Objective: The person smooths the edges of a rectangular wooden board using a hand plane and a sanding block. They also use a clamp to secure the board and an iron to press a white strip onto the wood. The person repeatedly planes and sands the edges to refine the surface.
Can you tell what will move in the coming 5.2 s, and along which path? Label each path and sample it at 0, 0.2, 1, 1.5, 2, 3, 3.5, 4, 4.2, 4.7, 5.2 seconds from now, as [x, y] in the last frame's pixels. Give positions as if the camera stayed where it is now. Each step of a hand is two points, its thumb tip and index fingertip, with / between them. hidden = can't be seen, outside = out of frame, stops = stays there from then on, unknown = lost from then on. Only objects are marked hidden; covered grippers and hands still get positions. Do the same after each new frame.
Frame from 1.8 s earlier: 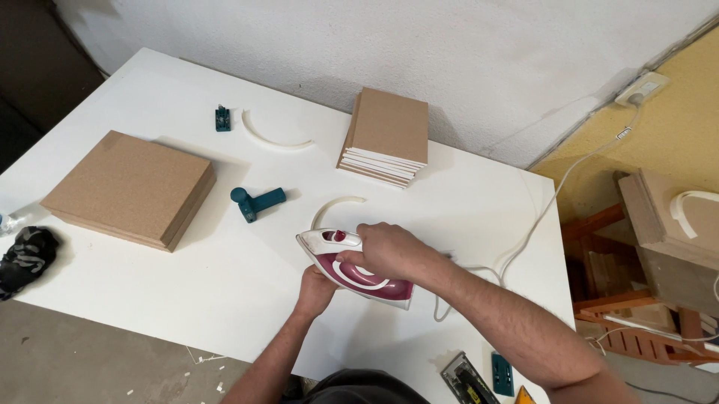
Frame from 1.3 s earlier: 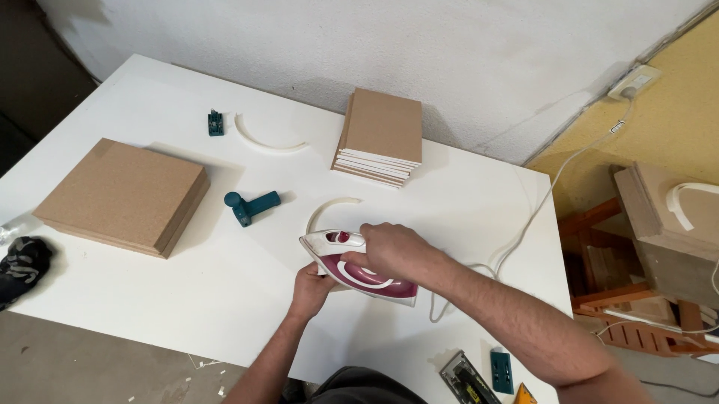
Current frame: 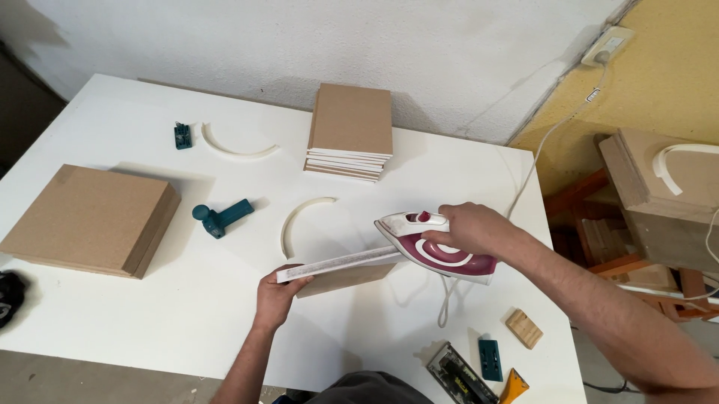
white and purple clothes iron: [440, 247] [447, 244] [393, 254] [348, 265] [309, 274] [348, 265] [462, 232] [462, 201] [458, 212] stops
brown board with white edge band: [343, 273] [343, 272] [333, 276] [318, 281] [308, 290] [321, 281] [347, 270] stops
white paper strip: [339, 264] [340, 263] [331, 266] [302, 272] [302, 272] [303, 272] [346, 261] [344, 260] [343, 261] [342, 261] [418, 226]
right hand: [425, 237]/[448, 231] [433, 234]/[454, 230] [379, 246]/[403, 239] [331, 257]/[358, 246] [291, 265]/[320, 251] [330, 260]/[356, 242] [446, 212]/[473, 212] [458, 214]/[464, 225] [451, 223]/[456, 234] [405, 259]/[408, 253] [441, 268]/[442, 271]

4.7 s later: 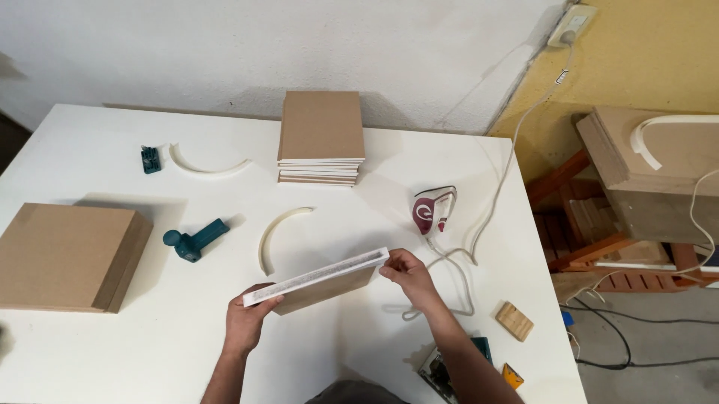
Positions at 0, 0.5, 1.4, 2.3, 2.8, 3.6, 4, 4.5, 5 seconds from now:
brown board with white edge band: [320, 284] [322, 284] [317, 282] [321, 282] [311, 288] [274, 287] [312, 288] [318, 282] [313, 287]
white paper strip: [317, 277] [396, 231] [369, 233] stops
small wooden block: [513, 321] [513, 321] [513, 321] [391, 254] [334, 271] [270, 291] [346, 280] [416, 254] [342, 279]
teal rectangular edge trimmer: [482, 349] [482, 349] [477, 345] [455, 331] stops
left hand: [281, 297]/[278, 288] [294, 296]/[287, 287] [288, 289]/[281, 282] [295, 293]/[285, 286] stops
right hand: [382, 268]/[385, 262] [425, 270]/[426, 274] [475, 347]/[484, 352] [390, 278]/[378, 241] [333, 294]/[324, 261] [268, 312]/[263, 277] [346, 299]/[337, 264] [412, 287]/[412, 249] [343, 299]/[332, 263]

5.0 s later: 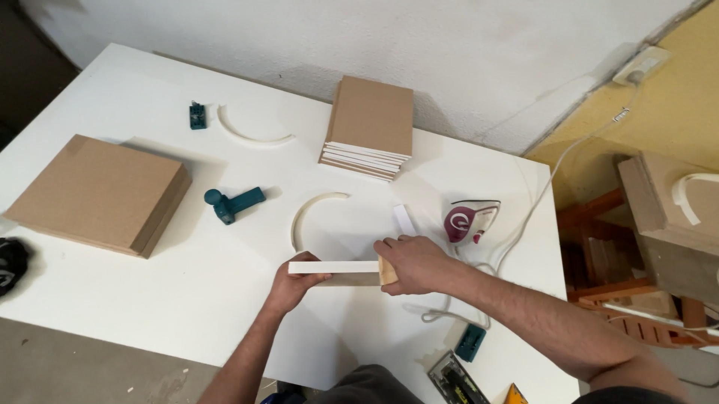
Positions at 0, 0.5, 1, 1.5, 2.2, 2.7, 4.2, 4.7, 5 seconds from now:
brown board with white edge band: [351, 273] [300, 266] [329, 275] [356, 272] [344, 273] [299, 269] [358, 273] [343, 278] [344, 279]
small wooden block: [386, 270] [298, 267] [345, 265] [448, 266] [372, 265] [293, 267] [513, 352] stops
left hand: [331, 278]/[322, 270] [328, 279]/[325, 267] [333, 282]/[327, 276] [331, 279]/[323, 272] [332, 277]/[322, 270] [325, 280]/[324, 266] [322, 278]/[318, 274] [295, 283]/[294, 265] [235, 224]/[209, 225]
right hand: [386, 290]/[378, 253] [298, 288]/[298, 251] [344, 289]/[341, 249] [444, 289]/[440, 254] [372, 285]/[363, 247] [293, 290]/[292, 250] [504, 340]/[525, 344] [383, 291]/[391, 265] [381, 287]/[382, 285]

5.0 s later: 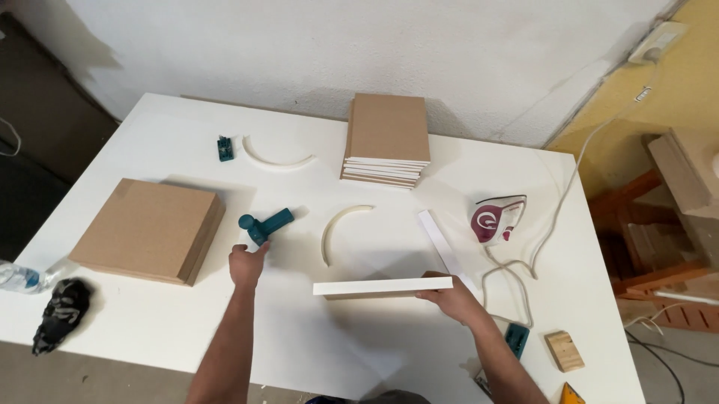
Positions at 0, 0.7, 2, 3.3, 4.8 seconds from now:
teal end cutter with round knob: [263, 227] [264, 242] [446, 261] [447, 247] [420, 204]
left hand: [271, 245]/[247, 248] [266, 254]/[252, 251] [438, 274]/[424, 264] [442, 272]/[429, 251] [435, 241]/[411, 204]
right hand: [418, 293]/[419, 290] [416, 293]/[420, 287] [418, 286]/[422, 283] [434, 282]/[427, 272] [421, 227]/[426, 214]

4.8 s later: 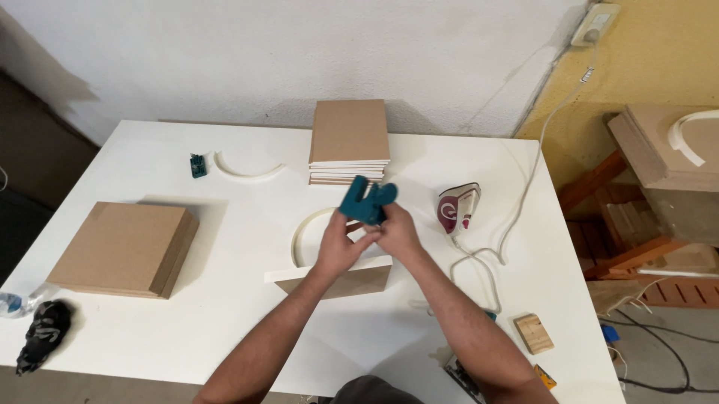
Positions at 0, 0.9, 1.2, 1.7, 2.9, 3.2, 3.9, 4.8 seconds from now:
brown board with white edge band: [340, 281] [355, 274] [358, 273] [365, 270] [361, 263] [315, 276] [316, 279] outside
teal end cutter with round knob: [366, 201] [270, 298] [267, 289] [272, 273] [264, 269] [198, 321] [189, 313] [235, 240]
left hand: [380, 234]/[356, 202] [288, 286]/[286, 277] [289, 286]/[288, 276] [291, 285]/[289, 278] [281, 267]/[273, 270] [191, 317]/[205, 304] [187, 317]/[190, 323] [363, 270]/[366, 249]
right hand: [372, 223]/[377, 210] [293, 309]/[290, 288] [291, 303]/[289, 282] [293, 286]/[299, 265] [274, 288]/[298, 273] [285, 248]/[308, 256] [335, 271]/[330, 270] outside

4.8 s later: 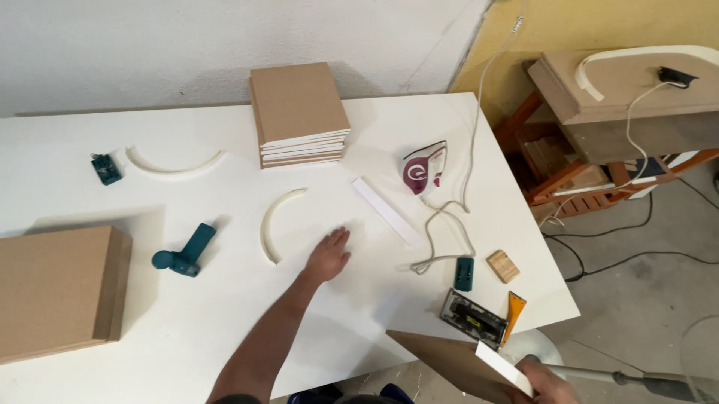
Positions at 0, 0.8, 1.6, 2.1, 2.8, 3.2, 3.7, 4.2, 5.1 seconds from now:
brown board with white edge band: [461, 365] [464, 398] [388, 366] [366, 343] [372, 339] [366, 337] stops
teal rectangular edge trimmer: [464, 273] [464, 273] [464, 273] [464, 273] [462, 265] [440, 377] outside outside [486, 397]
left hand: [344, 251]/[342, 230] outside [394, 312]/[376, 313] [374, 308]/[366, 286] [411, 356]/[423, 325] [403, 358]/[417, 327] stops
right hand: [504, 386]/[507, 380] outside outside [384, 389]/[380, 388] [459, 270]/[475, 265] [447, 373]/[456, 366] outside outside [485, 395]/[501, 397]

